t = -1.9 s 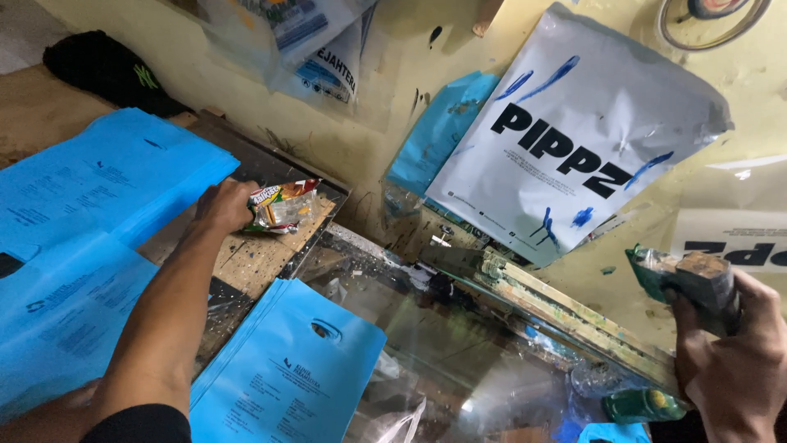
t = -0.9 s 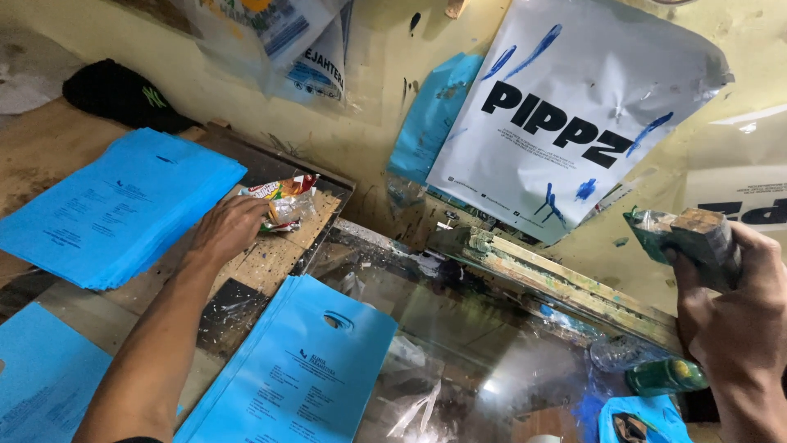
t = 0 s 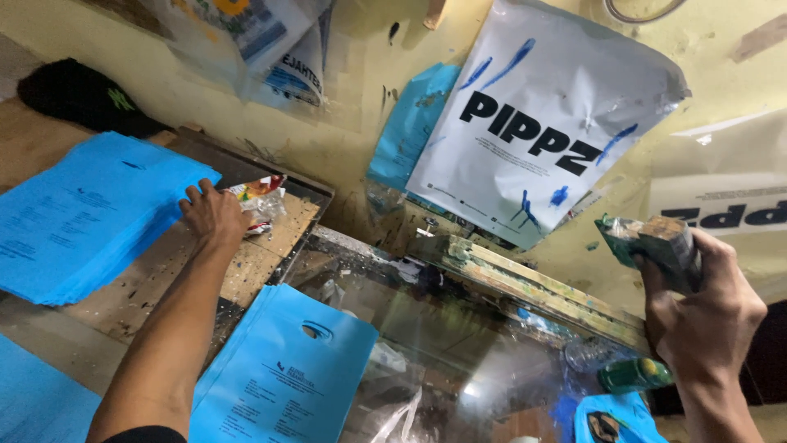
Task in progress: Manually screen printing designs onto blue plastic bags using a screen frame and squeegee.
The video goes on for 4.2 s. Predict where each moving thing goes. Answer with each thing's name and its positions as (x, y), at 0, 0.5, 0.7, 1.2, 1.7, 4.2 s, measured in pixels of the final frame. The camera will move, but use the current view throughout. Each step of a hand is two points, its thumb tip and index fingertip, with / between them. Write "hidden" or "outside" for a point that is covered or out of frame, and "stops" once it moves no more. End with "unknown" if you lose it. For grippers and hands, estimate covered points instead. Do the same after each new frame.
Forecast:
crumpled snack packet: (258, 203) (253, 226) (252, 226) (263, 222) (261, 223) (273, 220)
left hand: (248, 212)/(223, 203) (243, 224)/(242, 203) (248, 217)/(236, 201) (240, 215)/(241, 212) (242, 213)/(238, 218) outside
right hand: (645, 256)/(689, 233) (645, 255)/(687, 231) (646, 253)/(688, 232) (645, 253)/(684, 228) (641, 253)/(679, 229) (632, 263)/(668, 238)

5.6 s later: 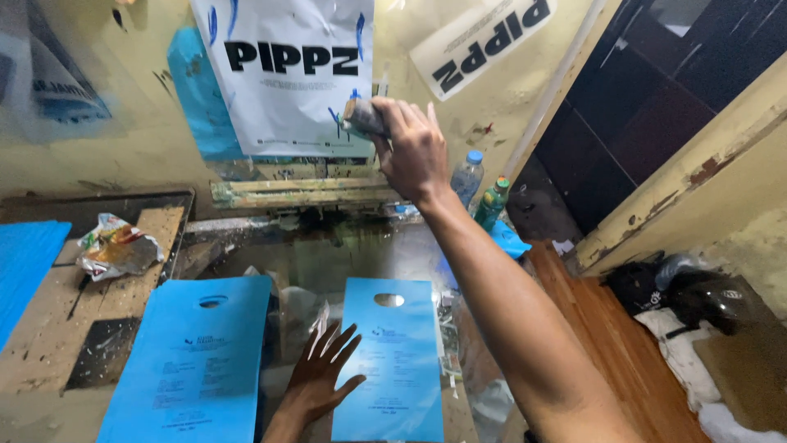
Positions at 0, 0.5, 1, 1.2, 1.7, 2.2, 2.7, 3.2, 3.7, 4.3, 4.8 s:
wooden squeegee: (365, 117) (368, 122) (370, 121) (368, 122) (376, 228) (371, 251) (380, 290) (368, 277) (371, 294) (364, 126) (375, 129)
hinged wooden screen frame: (314, 193) (314, 193) (314, 193) (314, 193) (324, 250) (343, 283) (337, 282) (338, 283) (334, 284) (318, 206) (318, 206)
blue plastic bag: (390, 359) (394, 360) (394, 358) (394, 358) (373, 368) (373, 368) (373, 368) (373, 368) (373, 368) (391, 355) (309, 373)
left hand: (363, 377)/(360, 333) (363, 382)/(361, 340) (364, 384)/(360, 339) (365, 385)/(360, 338) (266, 315)/(294, 311) (309, 375)/(318, 383) (305, 378)/(316, 383) (301, 375)/(317, 381) (302, 377)/(316, 382) (361, 312)/(350, 281) (227, 393)/(233, 386)
right hand: (375, 136)/(372, 105) (381, 135)/(384, 101) (380, 137)/(381, 103) (380, 138)/(381, 106) (382, 229)/(382, 211) (380, 255)/(369, 239) (394, 304)/(380, 281) (378, 285)/(367, 267) (377, 292)/(369, 286) (372, 136)/(372, 114) (384, 138)/(377, 113)

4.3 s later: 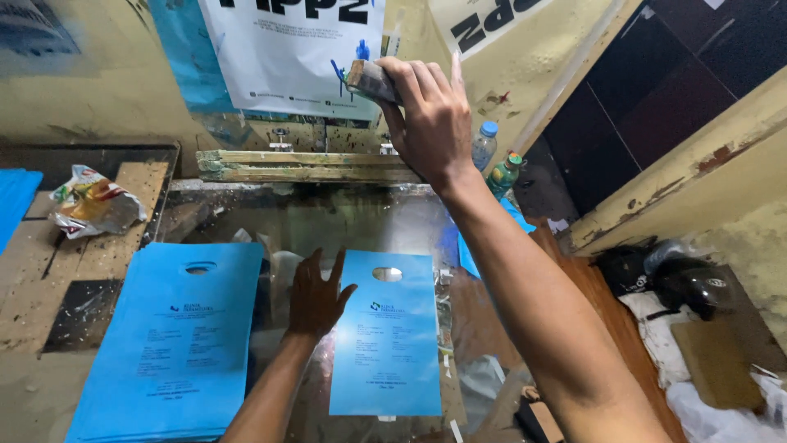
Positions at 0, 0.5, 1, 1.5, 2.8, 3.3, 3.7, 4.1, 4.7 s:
wooden squeegee: (371, 81) (384, 86) (396, 90) (380, 78) (378, 82) (380, 87) (378, 86) (383, 162) (369, 257)
hinged wooden screen frame: (310, 167) (310, 167) (310, 167) (310, 167) (310, 167) (310, 167) (310, 167) (323, 210) (337, 251)
blue plastic bag: (386, 332) (300, 346) outside outside hidden hidden hidden hidden hidden
blue plastic bag: (172, 341) (172, 341) (172, 341) (179, 342) (395, 333) (393, 332) (394, 334) (381, 339) (381, 339)
left hand: (355, 285)/(346, 252) (214, 361)/(221, 354) outside (219, 373)/(228, 336) (355, 362)/(358, 321) (359, 364)/(356, 317) (358, 363)/(353, 313) (257, 280)/(298, 248) (300, 349)/(311, 353)
right hand: (380, 95)/(382, 67) (393, 97)/(387, 66) (417, 67)/(406, 66) (389, 92)/(388, 64) (393, 96)/(401, 59) (392, 94)/(404, 65) (391, 92)/(404, 60) (391, 170)/(392, 157) (373, 261)/(374, 248)

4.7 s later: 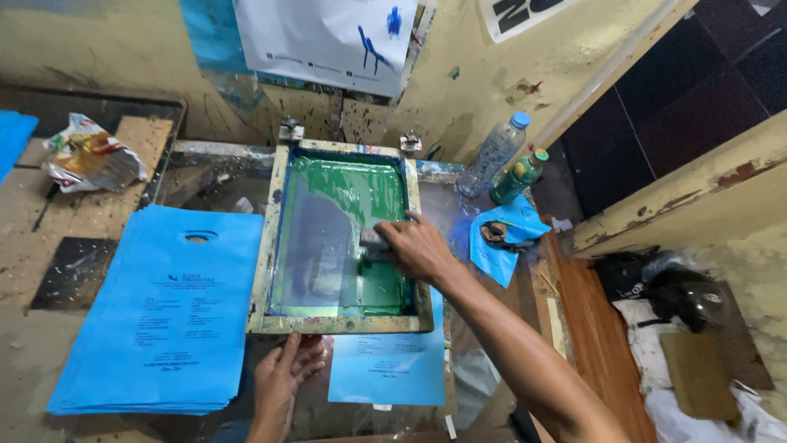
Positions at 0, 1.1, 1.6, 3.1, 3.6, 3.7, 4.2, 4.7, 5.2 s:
wooden squeegee: (375, 245) (415, 102) (417, 36) (414, 42) (412, 39) (417, 40) (411, 41) (408, 40) (413, 35)
hinged wooden screen frame: (343, 237) (336, 181) (336, 137) stops
blue plastic bag: (387, 359) (387, 359) (395, 327) outside outside outside outside hidden hidden
blue plastic bag: (162, 309) (162, 309) (162, 309) (178, 314) (372, 309) (398, 323) stops
left hand: (295, 335)/(305, 338) (322, 253)/(343, 243) (358, 279)/(347, 252) (210, 355)/(217, 316) (398, 346)/(406, 319) (431, 369)/(430, 334) (252, 344)/(234, 314) (359, 356)/(364, 305) (361, 357)/(360, 299)
right hand: (378, 250)/(380, 237) (421, 118)/(436, 88) (425, 59)/(439, 21) stops

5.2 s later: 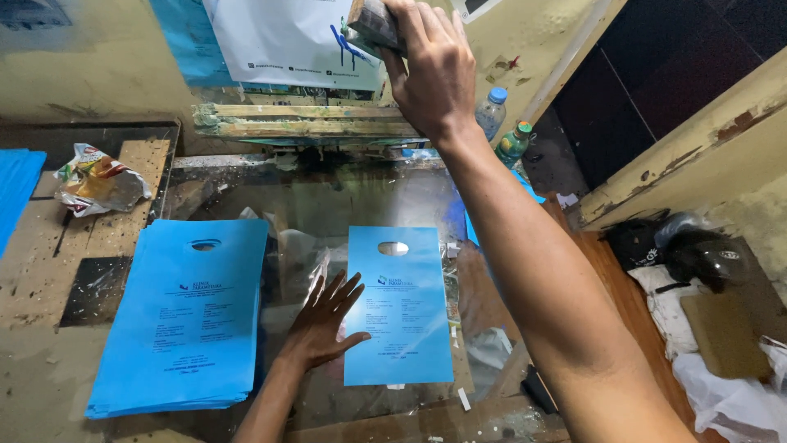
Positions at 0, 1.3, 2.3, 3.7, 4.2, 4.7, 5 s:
wooden squeegee: (373, 22) (375, 218) (382, 200) (401, 36) (383, 28) (375, 11) (376, 14)
hinged wooden screen frame: (310, 123) (338, 224) (331, 219) (311, 121) stops
blue plastic bag: (397, 305) (35, 423) stops
blue plastic bag: (184, 315) (184, 315) (184, 315) (184, 315) (252, 294) (399, 308) (396, 307)
left hand: (370, 337)/(363, 283) (306, 319)/(310, 327) (287, 309)/(306, 316) (136, 383)/(94, 358) (290, 319)/(290, 285) (402, 322)/(394, 281) (361, 333)/(362, 288)
right hand: (386, 49)/(388, 5) (389, 224)/(377, 204) (397, 216)/(386, 185) (385, 47)/(385, 8) (394, 46)/(393, 5) (385, 41)/outside (387, 42)/outside

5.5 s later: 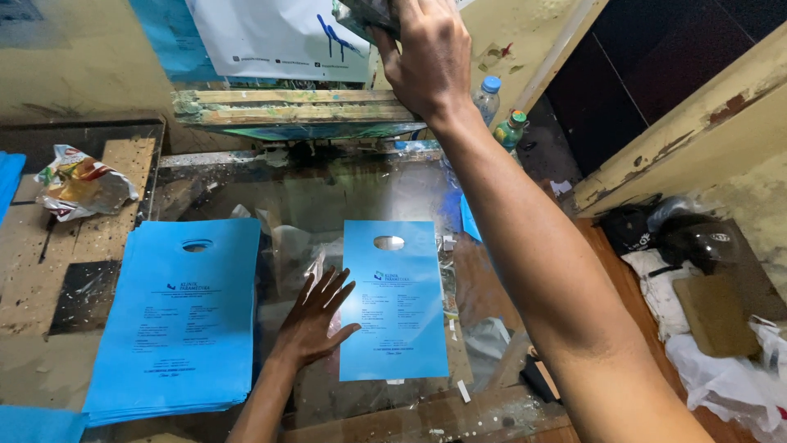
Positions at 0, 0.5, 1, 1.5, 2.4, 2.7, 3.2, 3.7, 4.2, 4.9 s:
wooden squeegee: (365, 14) (366, 11) (388, 89) (366, 202) (367, 227) (379, 107) (369, 7) (375, 11) (375, 16) (356, 11)
hinged wooden screen frame: (298, 112) (298, 112) (309, 168) (330, 225) (327, 228) (312, 169) (294, 121) stops
blue plastic bag: (392, 299) (394, 300) (363, 337) (363, 337) (363, 337) (363, 337) (384, 304) (23, 436) outside outside
left hand: (359, 326)/(354, 279) (360, 327)/(355, 278) (237, 237)/(285, 223) (301, 315)/(311, 323) (302, 321)/(310, 327) (280, 265)/(317, 257) (351, 263)/(355, 254) outside (234, 357)/(224, 314) (223, 349)/(214, 308)
right hand: (377, 30)/outside (377, 28)/outside (383, 109)/(390, 88) (389, 204)/(369, 190) (370, 235)/(369, 220) (390, 125)/(395, 99) (379, 35)/outside (383, 26)/outside (384, 30)/outside (365, 34)/outside

